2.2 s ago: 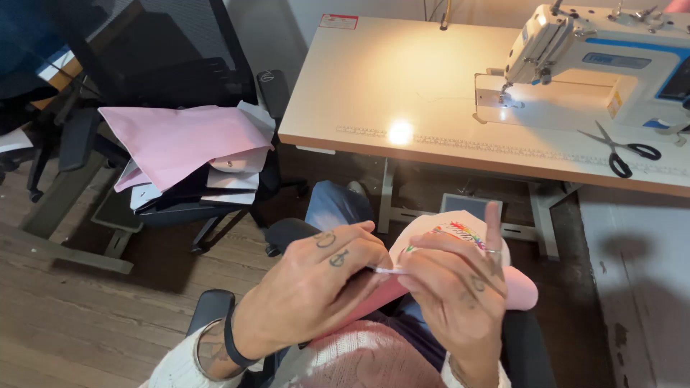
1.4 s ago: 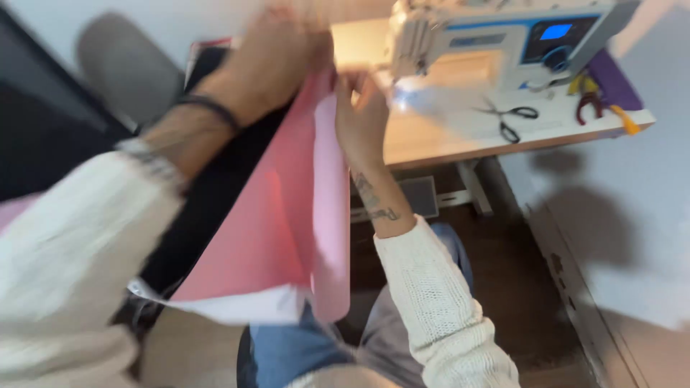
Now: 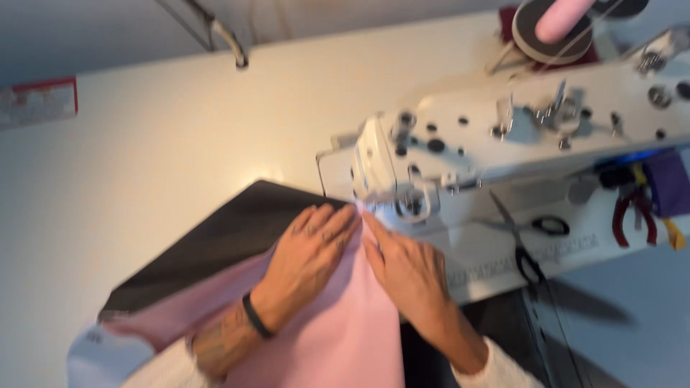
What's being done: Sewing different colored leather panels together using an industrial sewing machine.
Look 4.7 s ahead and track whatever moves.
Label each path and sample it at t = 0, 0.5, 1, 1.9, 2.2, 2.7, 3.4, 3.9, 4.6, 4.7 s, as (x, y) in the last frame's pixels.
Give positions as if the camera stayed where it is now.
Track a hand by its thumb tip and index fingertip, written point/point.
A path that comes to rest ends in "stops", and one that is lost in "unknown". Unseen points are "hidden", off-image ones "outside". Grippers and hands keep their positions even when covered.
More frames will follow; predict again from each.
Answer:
pink, black and white leather bag panels: (302, 329) (304, 322) (291, 335) (282, 327) (277, 325) (260, 326) (257, 313) (261, 313) (256, 319) (257, 323)
left hand: (345, 246)/(356, 218) (347, 228)/(355, 216) (347, 225)/(351, 216) (346, 222)/(355, 212) (346, 224)/(359, 213) (348, 220)/(363, 206) stops
right hand: (372, 243)/(369, 211) (372, 244)/(369, 216) (374, 238)/(369, 209) (377, 241)/(368, 212) (371, 240)/(365, 214) (421, 193)/(435, 200) (417, 185)/(425, 198) (430, 185)/(430, 197) (416, 191)/(420, 191) (416, 189)/(421, 180)

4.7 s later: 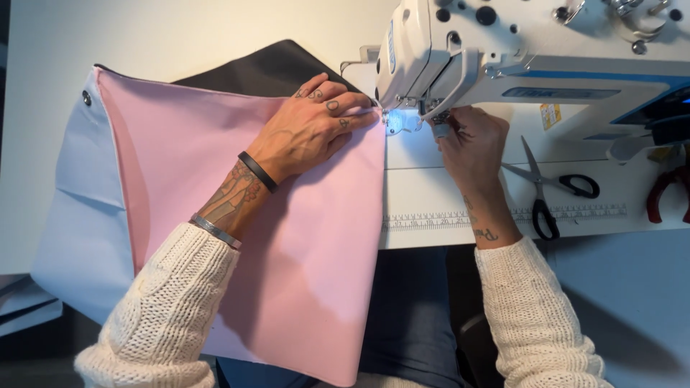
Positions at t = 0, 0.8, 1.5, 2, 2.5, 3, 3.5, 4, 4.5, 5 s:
pink, black and white leather bag panels: (254, 216) (253, 226) (256, 243) (253, 250) (256, 250) (255, 245) (247, 236) (243, 220) (247, 221) (247, 225)
left hand: (356, 129)/(377, 117) (346, 155)/(366, 136) (302, 369)/(319, 340) (320, 350)/(318, 358) (332, 361)/(334, 361) (328, 245)/(343, 193) (368, 207)/(385, 186) (357, 208)/(371, 187) (366, 177)/(389, 156) (365, 172)/(385, 158)
right hand: (428, 120)/(433, 110) (422, 152)/(426, 152) (421, 208)/(412, 202) (388, 163)/(381, 177) (382, 152)/(381, 165) (379, 155)/(380, 172) (382, 162)/(382, 172) (379, 173)/(374, 179) (375, 175)/(379, 181) (376, 179)/(380, 185)

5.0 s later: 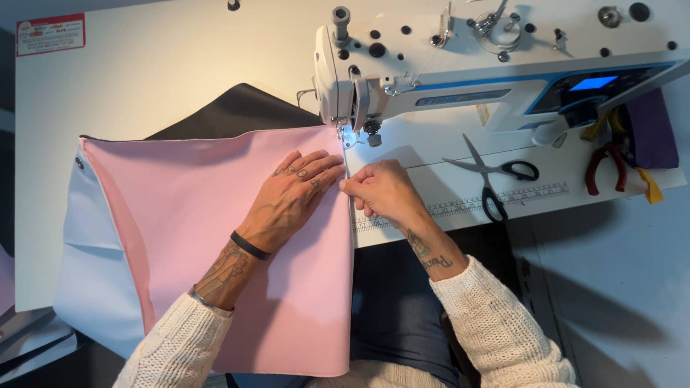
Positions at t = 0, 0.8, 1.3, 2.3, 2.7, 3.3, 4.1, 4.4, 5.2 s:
left hand: (330, 183)/(346, 168) (320, 181)/(334, 169) (321, 184)/(331, 174) (314, 183)/(328, 174) (313, 180)/(328, 171) (311, 171)/(329, 158) (322, 217)/(336, 184) (325, 352)/(345, 310) (327, 340)/(335, 326)
right hand: (345, 187)/(350, 192) (358, 197)/(339, 184) (359, 196)/(343, 185) (360, 195)/(342, 184) (359, 196)/(342, 184) (357, 197)/(340, 183) (360, 198)/(353, 178) (364, 271)/(363, 240) (358, 310)/(377, 301)

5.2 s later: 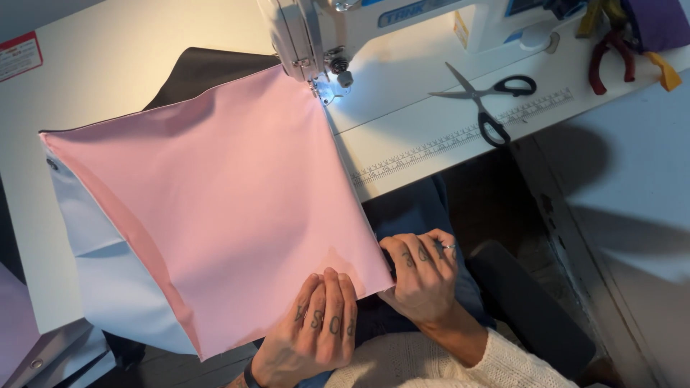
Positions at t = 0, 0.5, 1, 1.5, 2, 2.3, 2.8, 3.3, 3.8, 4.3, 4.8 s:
left hand: (340, 290)/(346, 275) (328, 199)/(327, 167) (314, 156)/(323, 132) (312, 154)/(321, 135) (312, 151)/(320, 142) (315, 158)/(322, 153) (308, 154)/(319, 151) (313, 160)/(326, 151) (316, 171)/(324, 156) (322, 170)/(327, 136) (317, 170)/(329, 140)
right hand: (366, 256)/(384, 244) (360, 265)/(368, 260) (358, 273)/(365, 274) (376, 299)/(379, 281) (359, 159)/(335, 153) (354, 170)/(331, 166) (361, 179)/(341, 178) (365, 173)/(340, 168) (348, 114)/(320, 117) (353, 125)/(322, 122) (353, 120)/(322, 120)

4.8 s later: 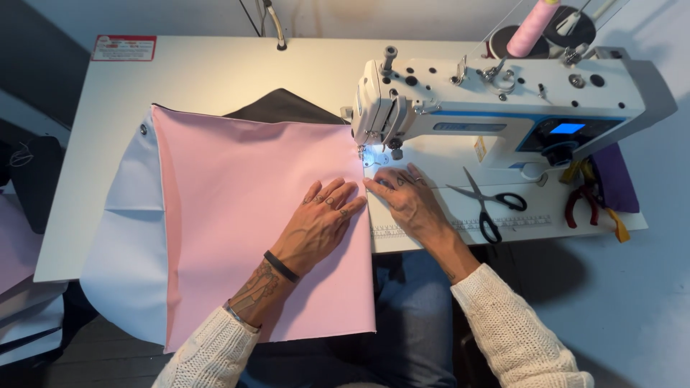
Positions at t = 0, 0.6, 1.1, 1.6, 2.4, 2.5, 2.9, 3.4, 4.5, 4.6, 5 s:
pink, black and white leather bag panels: (264, 226) (266, 224) (265, 217) (262, 205) (267, 195) (273, 189) (283, 191) (276, 192) (271, 187) (270, 186) (259, 187)
left hand: (348, 217)/(366, 197) (346, 217)/(367, 196) (345, 208)/(367, 187) (344, 197)/(363, 179) (351, 303)/(368, 262) (348, 291)/(357, 267) (348, 289)/(358, 270) (365, 239)/(378, 209) (358, 199)/(371, 185) (357, 198)/(372, 184) (352, 193)/(368, 187)
right hand: (388, 188)/(364, 180) (386, 190)/(362, 179) (386, 192)/(363, 182) (385, 190)/(366, 183) (397, 248)/(395, 229) (389, 307)/(396, 263) (379, 266)/(388, 259) (382, 272)/(387, 273) (381, 280)/(378, 275) (365, 297)/(380, 283) (384, 197)/(371, 192)

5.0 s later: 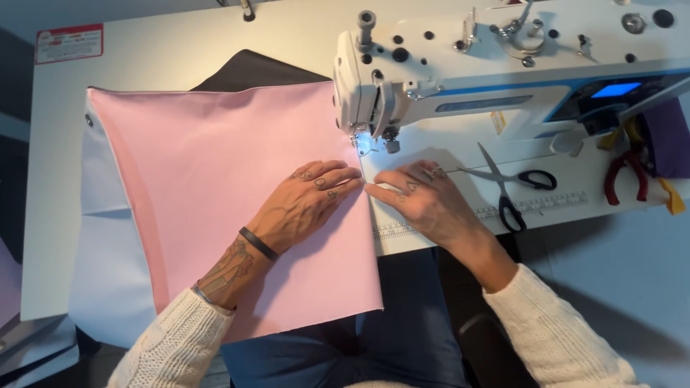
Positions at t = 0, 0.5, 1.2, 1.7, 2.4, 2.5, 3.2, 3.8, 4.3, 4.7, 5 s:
pink, black and white leather bag panels: (237, 203) (244, 206) (246, 204) (240, 197) (238, 184) (236, 184) (251, 183) (242, 183) (245, 185) (243, 181) (244, 179)
left hand: (346, 193)/(364, 181) (341, 190)/(363, 177) (338, 192)/(358, 185) (335, 184)/(356, 178) (334, 175)/(346, 168) (335, 186)/(346, 173) (346, 266)/(351, 252) (356, 268)/(354, 248) (358, 217)/(370, 193) (353, 222)/(369, 199) (351, 226)/(370, 202)
right hand: (383, 191)/(368, 186) (384, 194)/(364, 190) (382, 199)/(358, 196) (382, 196)/(356, 188) (380, 205)/(355, 198) (381, 204)/(356, 193) (371, 249)/(384, 224) (383, 252)/(382, 259) (384, 257)/(383, 262) (378, 258)/(383, 262) (381, 245)/(383, 238)

